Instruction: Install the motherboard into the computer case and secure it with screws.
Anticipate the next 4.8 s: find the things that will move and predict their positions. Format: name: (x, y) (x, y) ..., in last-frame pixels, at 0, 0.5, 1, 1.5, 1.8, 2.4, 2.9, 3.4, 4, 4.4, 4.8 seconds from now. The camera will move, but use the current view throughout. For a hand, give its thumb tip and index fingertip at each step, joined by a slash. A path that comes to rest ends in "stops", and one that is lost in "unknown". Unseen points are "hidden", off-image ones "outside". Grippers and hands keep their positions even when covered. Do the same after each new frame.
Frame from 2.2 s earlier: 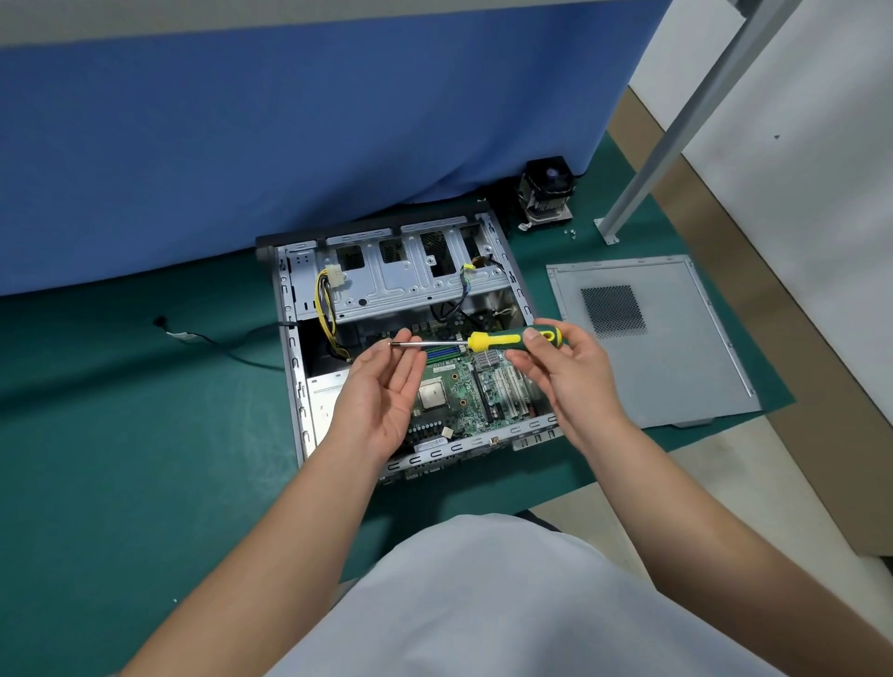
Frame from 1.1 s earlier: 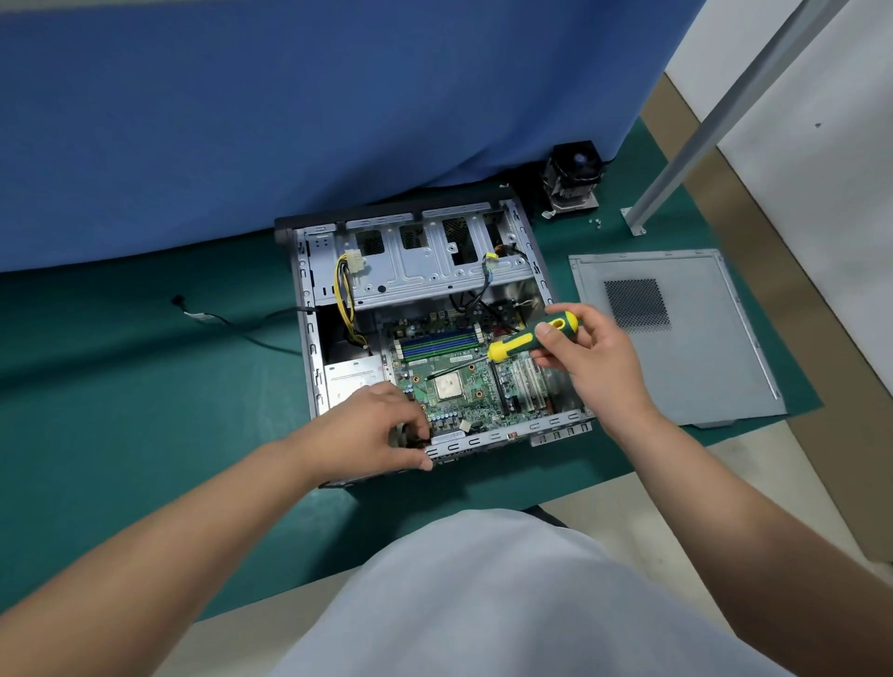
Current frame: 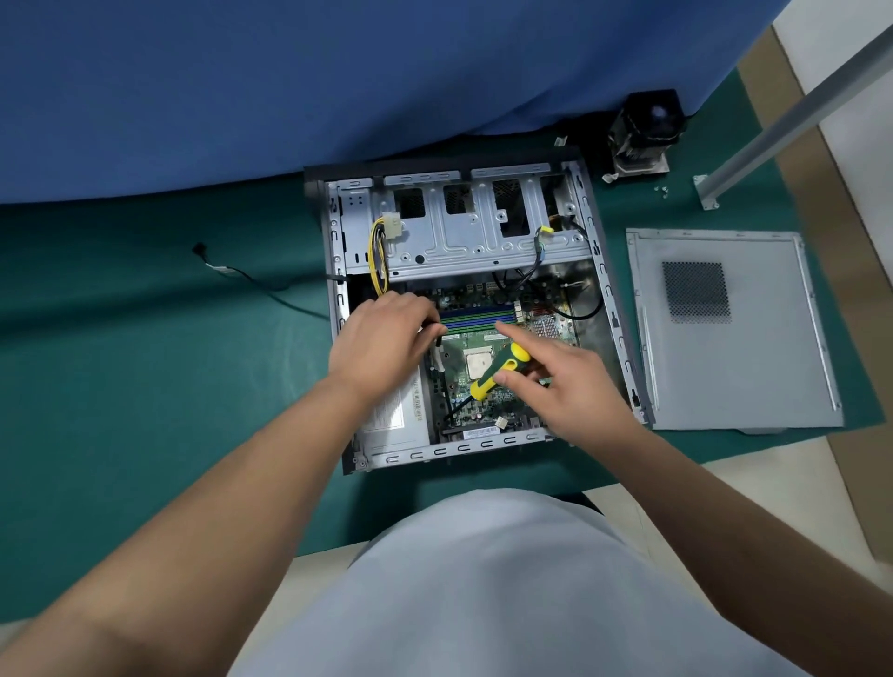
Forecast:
yellow and green screwdriver: (488, 381) (480, 383) (475, 386) (452, 398) (458, 394) (452, 408) (444, 407) (445, 411) stops
left hand: (440, 324)/(431, 323) (439, 323)/(430, 322) (440, 323)/(430, 321) (443, 328)/(438, 314) (429, 403)/(434, 370) (461, 442)/(448, 391) (462, 448)/(447, 392) (460, 442)/(442, 399) (451, 442)/(452, 402) (456, 439)/(446, 406) (445, 434)/(442, 392)
right hand: (499, 373)/(497, 320) (486, 381)/(478, 329) (480, 389)/(470, 340) (453, 403)/(434, 366) (419, 412)/(461, 373) (426, 413)/(439, 381) (416, 407)/(434, 374) (410, 425)/(445, 388) (428, 429)/(431, 385) (424, 429)/(437, 381) (440, 418)/(425, 382)

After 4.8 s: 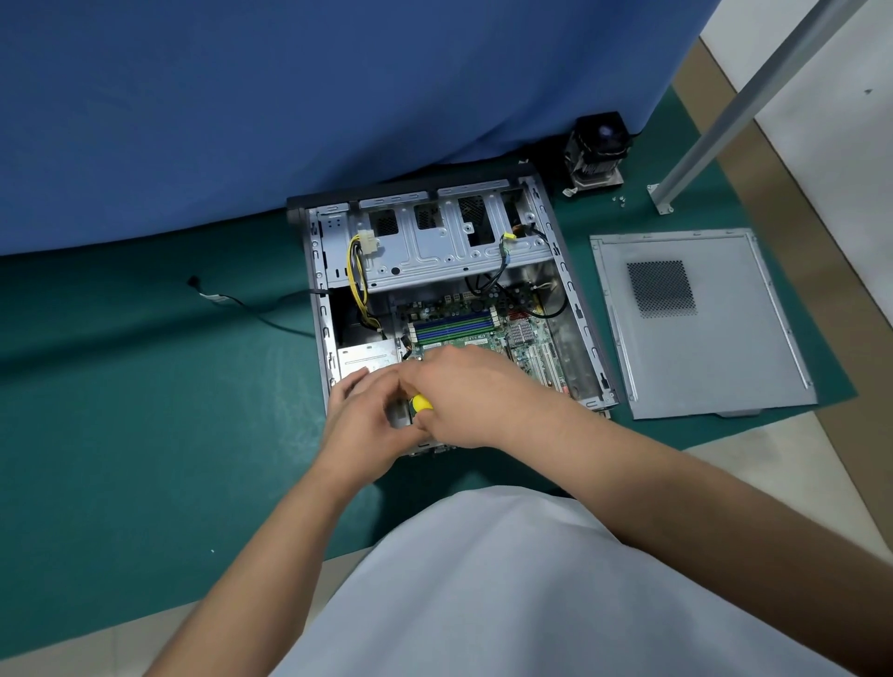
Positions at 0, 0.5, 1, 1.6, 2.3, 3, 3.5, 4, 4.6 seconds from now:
yellow and green screwdriver: (420, 405) (450, 378) (549, 316) (612, 233) (545, 230) (600, 205) (575, 279) (531, 317) (550, 305)
small metal screw: hidden hidden hidden (562, 212) hidden hidden (536, 279) (499, 292) (454, 307)
left hand: (424, 423)/(421, 386) (447, 405)/(440, 374) (507, 306)/(521, 300) (476, 218)/(465, 181) (471, 225)/(459, 189) (477, 217)/(463, 188) (535, 291)/(537, 280) (474, 293)/(475, 290) (453, 310)/(454, 307)
right hand: (418, 406)/(403, 376) (450, 373)/(457, 353) (561, 351)/(573, 342) (594, 250)/(592, 251) (554, 241)/(549, 237) (576, 218)/(574, 231) (533, 279)/(528, 289) (510, 345)/(507, 347) (601, 302)/(605, 281)

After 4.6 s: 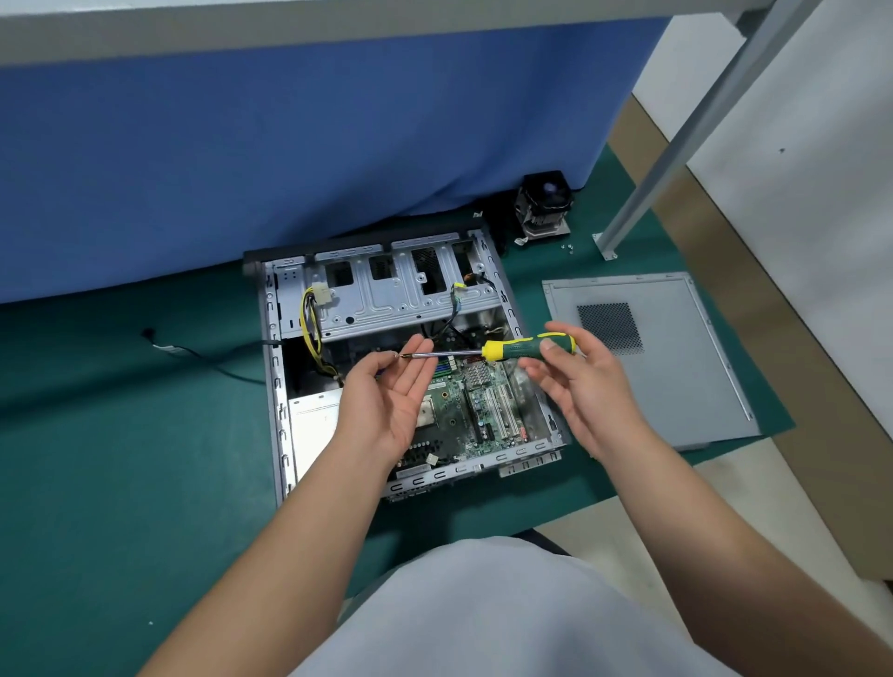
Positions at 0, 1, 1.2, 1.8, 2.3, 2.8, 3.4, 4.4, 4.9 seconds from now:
yellow and green screwdriver: (495, 350) (493, 348) (488, 349) (489, 350) (520, 334) (518, 386) (521, 413) (513, 430) (490, 436)
small metal screw: (402, 356) (400, 347) (396, 349) (402, 348) (451, 353) hidden hidden hidden hidden
left hand: (402, 358)/(402, 355) (401, 355)/(404, 346) (400, 354)/(410, 352) (400, 351)/(411, 351) (386, 337)/(384, 322) (384, 354)/(380, 318) (378, 355)/(379, 319) stops
right hand: (541, 348)/(545, 327) (537, 350)/(541, 328) (535, 350)/(539, 324) (535, 348)/(539, 329) (561, 325)/(570, 301) (524, 386)/(518, 360) (526, 417)/(521, 390) (513, 433)/(496, 411) (484, 445)/(484, 425)

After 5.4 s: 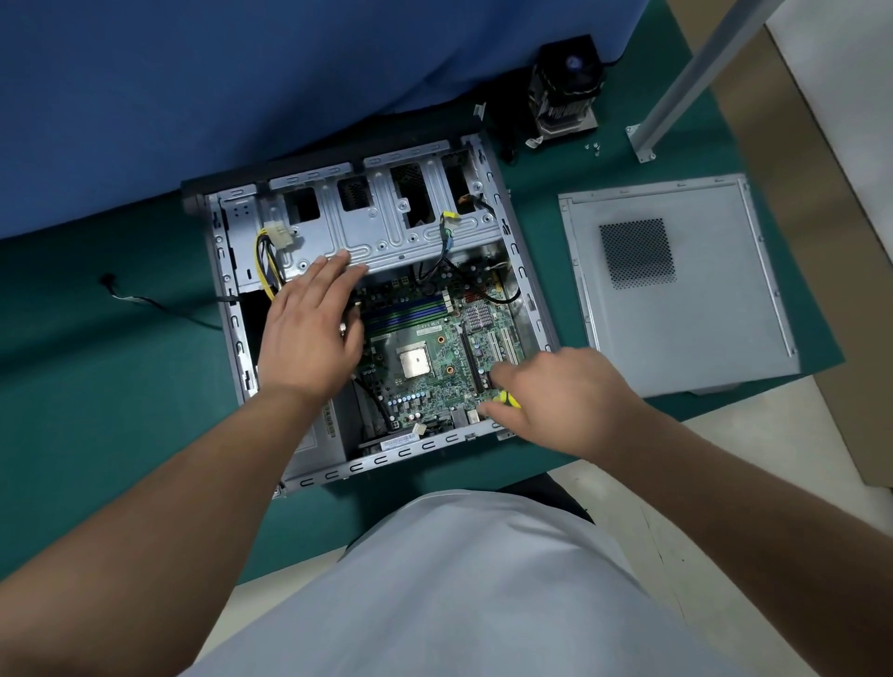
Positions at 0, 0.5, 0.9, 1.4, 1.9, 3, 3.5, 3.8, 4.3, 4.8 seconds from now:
yellow and green screwdriver: (507, 399) (498, 402) (494, 410) (496, 409) (500, 405) (493, 407) (495, 404) (519, 348) (475, 338) (537, 221)
left hand: (349, 312)/(353, 263) (346, 314)/(353, 263) (346, 316)/(352, 263) (343, 318)/(353, 263) (343, 319)/(353, 264) (343, 318)/(352, 263) (353, 320)/(355, 266) (375, 317)/(378, 298) (461, 325)/(462, 345) (344, 359)/(350, 332)
right hand: (485, 398)/(509, 384) (471, 412)/(490, 379) (468, 413)/(483, 385) (499, 419)/(472, 398) (479, 410)/(489, 398) (491, 418)/(477, 390) (485, 410)/(488, 390) (527, 357)/(543, 340) (464, 369)/(473, 372) (503, 247)/(545, 255)

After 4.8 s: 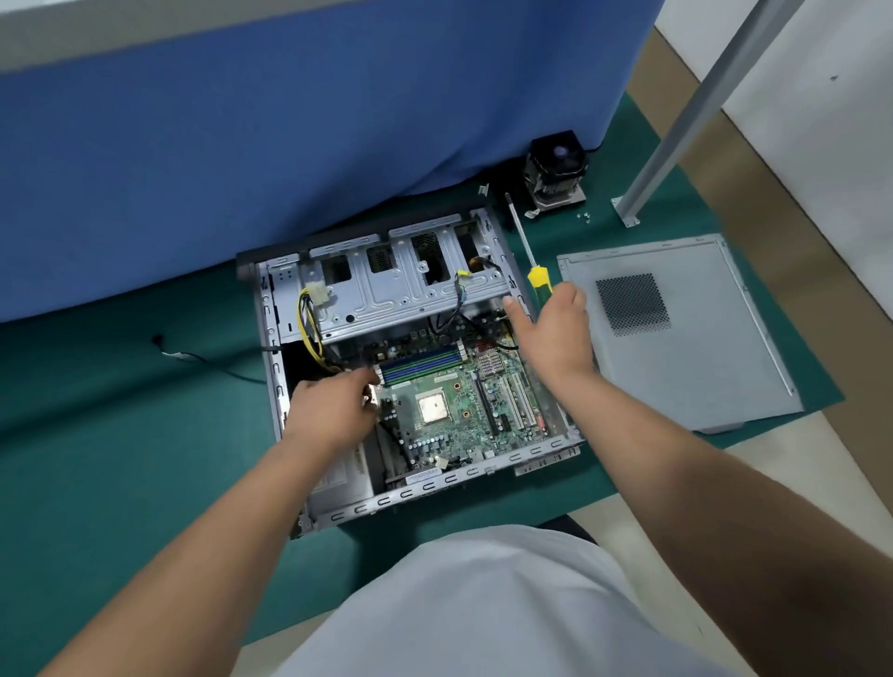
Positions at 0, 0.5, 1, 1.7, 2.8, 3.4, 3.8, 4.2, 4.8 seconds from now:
yellow and green screwdriver: (539, 276) (535, 285) (536, 284) (536, 285) (536, 287) (535, 286) (535, 286) (534, 288) (568, 270)
left hand: (371, 402)/(376, 378) (369, 408)/(383, 415) (386, 464)/(388, 460) (388, 468)/(397, 471) (403, 489)/(398, 465) (403, 478)/(414, 468) (404, 477)/(401, 475) (413, 460)/(416, 455) (429, 251)/(410, 216)
right hand: (511, 299)/(548, 304) (513, 304)/(548, 306) (516, 305)/(550, 304) (518, 310)/(549, 306) (520, 316)/(549, 308) (520, 317)/(548, 308) (520, 317)/(547, 309) (519, 319)/(544, 314) (546, 272)/(557, 302)

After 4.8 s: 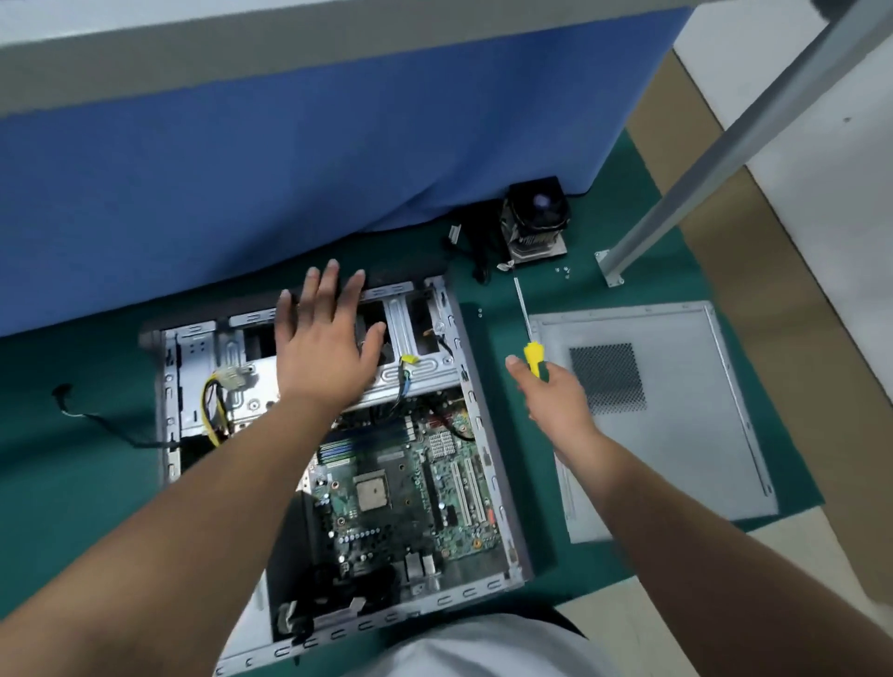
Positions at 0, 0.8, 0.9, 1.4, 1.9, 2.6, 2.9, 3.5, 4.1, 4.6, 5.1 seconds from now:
yellow and green screwdriver: (534, 352) (483, 309) (481, 308) (480, 306) (521, 325) (414, 404) (393, 441) (432, 447) (416, 434) (426, 422) (421, 426)
small metal screw: (480, 311) hidden hidden hidden hidden hidden hidden (317, 398) (307, 405) (314, 409) (314, 415)
left hand: (373, 324)/(355, 279) (366, 325)/(351, 277) (366, 325)/(352, 277) (369, 324)/(352, 277) (373, 319)/(359, 286) (395, 444)/(404, 433) (375, 430)/(381, 421) (311, 428)/(320, 412) (304, 425)/(315, 411) (314, 429)/(322, 425) (314, 429)/(321, 425)
right hand: (509, 353)/(520, 383) (488, 324)/(497, 319) (486, 324)/(496, 318) (482, 323)/(493, 315) (499, 351)/(496, 353) (406, 435)/(406, 443) (383, 472)/(377, 454) (461, 478)/(449, 452) (458, 460)/(468, 402) (478, 420)/(484, 397) (474, 421)/(478, 400)

